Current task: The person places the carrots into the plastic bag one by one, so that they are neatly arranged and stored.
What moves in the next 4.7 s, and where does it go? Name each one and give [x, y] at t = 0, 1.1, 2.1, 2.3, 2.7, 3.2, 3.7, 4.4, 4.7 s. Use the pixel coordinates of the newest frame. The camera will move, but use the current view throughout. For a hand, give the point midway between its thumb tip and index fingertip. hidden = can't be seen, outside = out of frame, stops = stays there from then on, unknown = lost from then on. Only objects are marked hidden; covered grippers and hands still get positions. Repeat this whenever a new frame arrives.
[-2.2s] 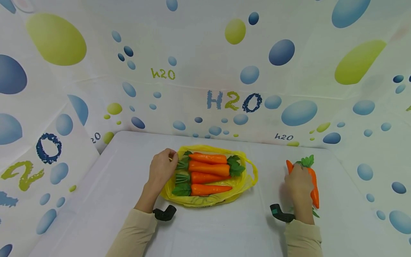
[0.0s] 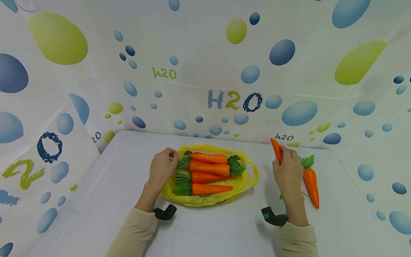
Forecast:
orange carrot with long green leaves: [281, 158] [259, 154] [230, 160] [225, 165] [219, 171] [216, 174] [211, 178] [210, 181] [210, 181]
right hand: [274, 152] [251, 150] [223, 159] [216, 163] [204, 172] [203, 173] [201, 176] [200, 181] [201, 181]

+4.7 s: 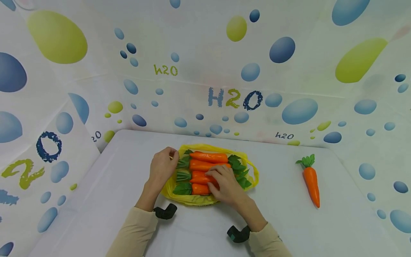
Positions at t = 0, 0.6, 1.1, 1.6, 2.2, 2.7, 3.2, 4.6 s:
right hand: [202, 180] [204, 181] [208, 176] [220, 167] [238, 158] [256, 153] [276, 150] [298, 158]

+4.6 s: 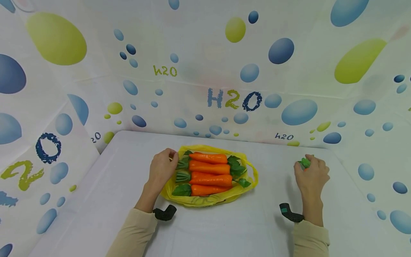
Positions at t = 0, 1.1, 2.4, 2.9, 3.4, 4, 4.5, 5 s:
orange carrot with short green leaves: [311, 183] [311, 183] [313, 183] [313, 183] [311, 182] [304, 176] [301, 172] [298, 168]
right hand: [298, 159] [303, 167] [308, 175] [309, 177] [306, 175] [298, 169] [296, 165] [293, 160]

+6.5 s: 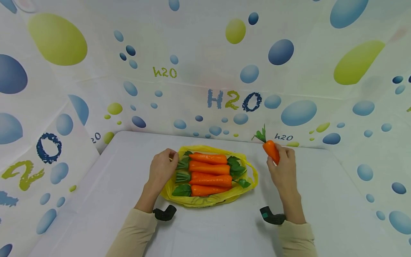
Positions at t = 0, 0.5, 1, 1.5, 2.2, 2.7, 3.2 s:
orange carrot with short green leaves: [276, 157] [263, 156] [251, 157] [241, 160] [225, 165] [216, 169] [211, 171]
right hand: [268, 151] [254, 152] [241, 154] [231, 158] [214, 165] [205, 169] [201, 172]

